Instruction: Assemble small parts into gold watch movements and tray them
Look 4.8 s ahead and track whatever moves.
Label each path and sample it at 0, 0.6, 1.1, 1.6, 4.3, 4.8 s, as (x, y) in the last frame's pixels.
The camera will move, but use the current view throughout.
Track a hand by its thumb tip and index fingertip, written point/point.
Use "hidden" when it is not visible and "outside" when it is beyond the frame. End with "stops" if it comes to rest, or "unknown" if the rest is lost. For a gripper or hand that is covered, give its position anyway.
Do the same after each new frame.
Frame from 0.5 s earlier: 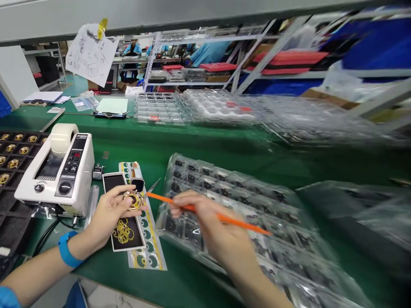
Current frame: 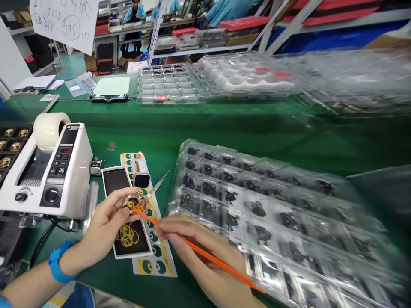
gold watch movement: (134, 204) (129, 202) (135, 209) (133, 217) (121, 187) (147, 219)
orange plastic stick tool: (198, 250) (162, 250) (171, 256) (214, 254) (363, 174) (224, 195)
left hand: (133, 206)/(139, 189) (141, 206)/(136, 189) (150, 217)/(144, 196) (150, 223)/(143, 209) (125, 188)/(119, 177) (153, 215)/(155, 211)
right hand: (170, 231)/(157, 233) (175, 265)/(152, 255) (162, 242)/(145, 229) (202, 249)/(175, 226) (315, 166)/(327, 167) (211, 186)/(187, 172)

